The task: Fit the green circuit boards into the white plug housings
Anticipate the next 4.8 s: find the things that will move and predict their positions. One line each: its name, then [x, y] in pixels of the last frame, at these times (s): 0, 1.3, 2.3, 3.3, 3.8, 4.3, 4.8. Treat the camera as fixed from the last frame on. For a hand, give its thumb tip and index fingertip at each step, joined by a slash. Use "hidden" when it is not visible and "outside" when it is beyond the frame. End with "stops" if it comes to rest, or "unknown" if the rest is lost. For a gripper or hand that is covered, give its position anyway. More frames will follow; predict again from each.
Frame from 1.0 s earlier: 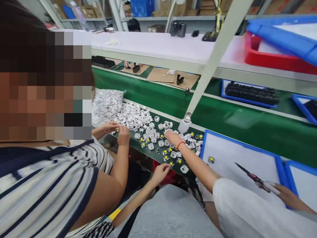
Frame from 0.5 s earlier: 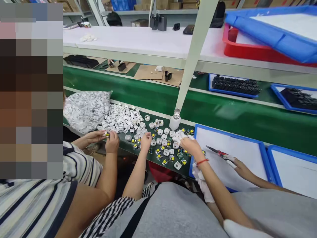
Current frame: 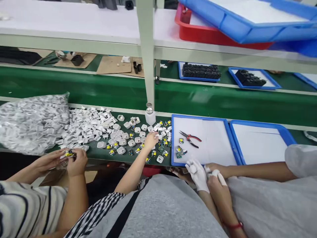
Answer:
green circuit board with yellow part: [179, 151] [170, 143] [169, 150] [172, 152] [170, 149] stops
left hand: [157, 136]/[158, 133] [170, 141]/[170, 138] [171, 151]/[165, 139] [174, 156]/[167, 141] [170, 149]/[164, 140] [171, 150]/[162, 145] [170, 151]/[162, 146]

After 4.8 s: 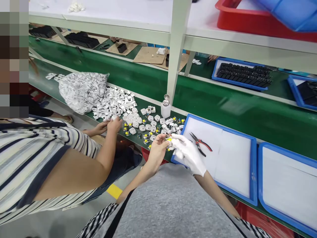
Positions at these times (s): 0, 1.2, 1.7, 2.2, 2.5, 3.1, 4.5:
green circuit board with yellow part: [169, 140] [169, 148] [171, 149] [173, 150] [171, 149] [167, 149] [185, 149]
left hand: [170, 141]/[164, 136] [170, 139]/[169, 141] [171, 148]/[167, 142] [174, 154]/[173, 145] [172, 155]/[170, 146] [174, 156]/[171, 143] [185, 156]/[182, 145]
right hand: [173, 141]/[171, 136] [174, 147]/[166, 139] [170, 146]/[167, 144] [176, 152]/[172, 151] [172, 156]/[168, 149] [173, 149]/[168, 146] [192, 147]/[191, 150]

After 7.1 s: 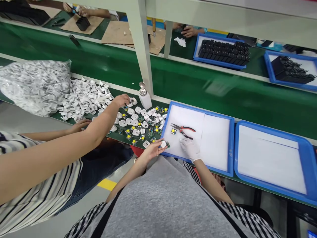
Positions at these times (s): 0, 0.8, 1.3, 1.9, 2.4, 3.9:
green circuit board with yellow part: hidden [153, 142] [152, 144] [151, 147] [164, 144] [170, 141]
white plug housing: [163, 143] [154, 139] hidden hidden hidden hidden
handful of white plastic covers: hidden hidden hidden [180, 141] [185, 149] [199, 128]
left hand: [161, 142]/[163, 138] [151, 137]/[153, 133] [155, 146]/[152, 140] [145, 146]/[150, 141] [167, 142]/[163, 141] [140, 123]/[139, 120]

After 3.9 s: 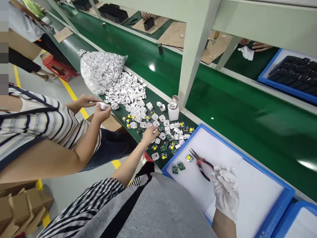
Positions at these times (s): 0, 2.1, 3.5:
red-handled pliers: [200, 161] [200, 161] [180, 174]
white plug housing with circuit board: [162, 107] [157, 104] [163, 149]
left hand: [158, 132]/[159, 128] [161, 110]/[164, 105] [162, 146]/[167, 144]
right hand: [222, 177]/[231, 169] [192, 172]/[193, 168] [177, 179]/[179, 186]

